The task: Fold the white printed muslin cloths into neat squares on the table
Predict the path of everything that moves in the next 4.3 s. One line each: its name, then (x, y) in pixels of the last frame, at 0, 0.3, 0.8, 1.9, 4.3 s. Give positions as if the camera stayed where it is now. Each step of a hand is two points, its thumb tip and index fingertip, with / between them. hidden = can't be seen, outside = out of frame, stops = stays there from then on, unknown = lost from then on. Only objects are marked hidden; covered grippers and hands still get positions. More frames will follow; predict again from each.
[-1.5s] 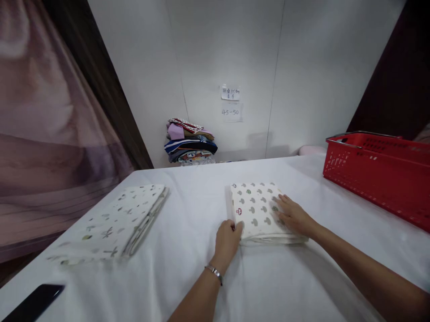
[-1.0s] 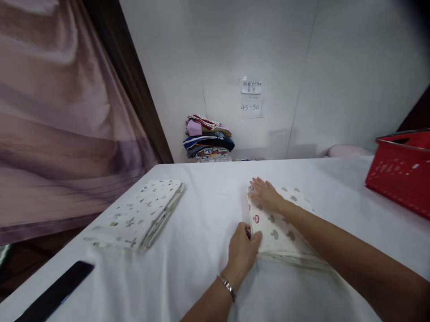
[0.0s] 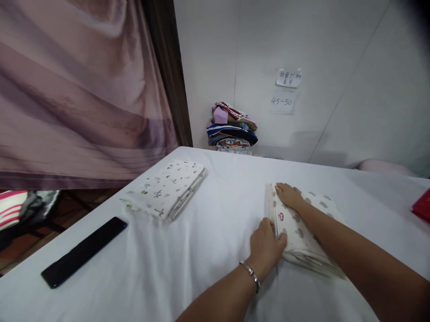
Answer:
white mushroom-print muslin cloth: (306, 227) (307, 227) (309, 228) (312, 227) (316, 228)
left hand: (282, 235)/(274, 226) (284, 236)/(283, 219) (287, 238)/(287, 228) (289, 240)/(288, 236) (289, 240)/(287, 234)
right hand: (277, 188)/(275, 188) (277, 187)/(275, 187) (277, 190)/(275, 185) (280, 204)/(277, 195) (345, 230)/(350, 220)

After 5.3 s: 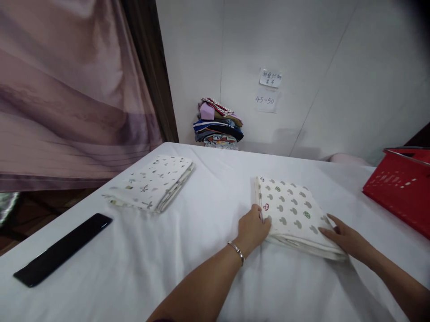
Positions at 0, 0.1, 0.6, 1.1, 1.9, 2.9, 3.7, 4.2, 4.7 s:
white mushroom-print muslin cloth: (294, 213) (294, 213) (292, 211) (293, 211) (293, 210) (296, 213) (306, 215) stops
left hand: (267, 218)/(262, 213) (268, 217)/(261, 213) (267, 218)/(262, 217) (264, 216)/(262, 219) (264, 218)/(262, 220) (264, 219)/(262, 219) (292, 254)/(289, 255) (279, 232)/(277, 234) (258, 197)/(254, 185)
right hand: (321, 225)/(326, 214) (317, 220)/(319, 207) (263, 202)/(265, 208) (263, 202)/(265, 207) (262, 196)/(258, 190) (309, 206)/(314, 199) (322, 206)/(320, 197) (299, 222)/(294, 208) (297, 224)/(291, 211)

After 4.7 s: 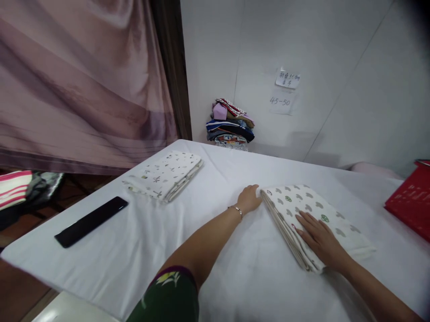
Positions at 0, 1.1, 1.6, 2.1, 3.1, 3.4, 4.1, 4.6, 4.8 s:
white mushroom-print muslin cloth: (310, 223) (304, 222) (303, 225) (301, 226) (291, 233) (291, 238) (287, 240) stops
left hand: (260, 199)/(258, 187) (253, 220)/(255, 209) (252, 217)/(256, 206) (250, 225)/(256, 214) (250, 253)/(256, 238) (249, 223)/(241, 212) (261, 211)/(252, 201) stops
right hand: (299, 231)/(295, 217) (301, 266)/(291, 241) (312, 278)/(304, 253) (319, 281)/(306, 256) (344, 250)/(343, 234) (341, 236)/(339, 233) (339, 233)/(340, 242) (333, 232)/(337, 242) (337, 232)/(340, 242)

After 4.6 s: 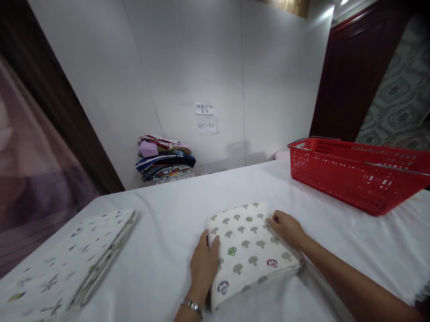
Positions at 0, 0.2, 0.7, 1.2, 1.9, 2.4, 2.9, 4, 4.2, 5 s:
white mushroom-print muslin cloth: (249, 248) (249, 248) (251, 244) (251, 245) (249, 245) (249, 246) (250, 247) (244, 246) (237, 241) (236, 237)
left hand: (215, 238)/(207, 231) (216, 238)/(207, 232) (217, 239)/(208, 231) (216, 239)/(208, 231) (214, 227)/(207, 223) (219, 215)/(216, 213) (217, 212)/(217, 217) (215, 209)/(211, 214) (208, 211)/(204, 214) (264, 249)/(256, 233)
right hand: (271, 219)/(276, 224) (273, 217)/(277, 223) (275, 218)/(276, 222) (267, 213)/(271, 217) (265, 209)/(269, 212) (263, 206)/(266, 210) (264, 206)/(266, 208) (258, 202)/(255, 203) (251, 202)/(248, 201) (263, 222)/(265, 225)

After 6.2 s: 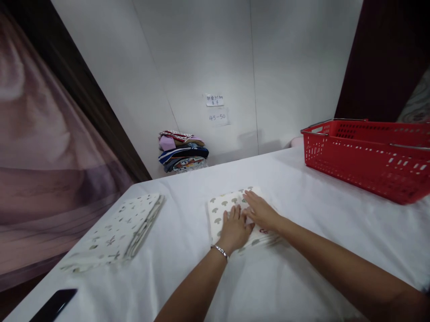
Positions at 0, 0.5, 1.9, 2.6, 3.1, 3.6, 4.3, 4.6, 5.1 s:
white mushroom-print muslin cloth: (242, 219) (245, 222) hidden (236, 213) (234, 212) (232, 210) (236, 210) stops
left hand: (251, 223)/(245, 210) (244, 213)/(240, 203) unknown

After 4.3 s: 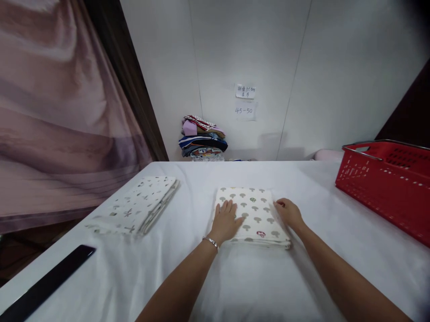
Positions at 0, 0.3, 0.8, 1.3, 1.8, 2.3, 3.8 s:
left hand: (242, 217)/(237, 205) (242, 218)/(237, 205) (242, 218)/(239, 205) (232, 228)/(232, 217) (224, 240)/(229, 230) (222, 238)/(228, 229) (225, 242)/(230, 228)
right hand: (275, 202)/(274, 203) (270, 202)/(274, 207) (274, 203)/(275, 207) (282, 217)/(279, 214) (296, 246)/(287, 234) (295, 241)/(285, 236) (275, 248)/(263, 235)

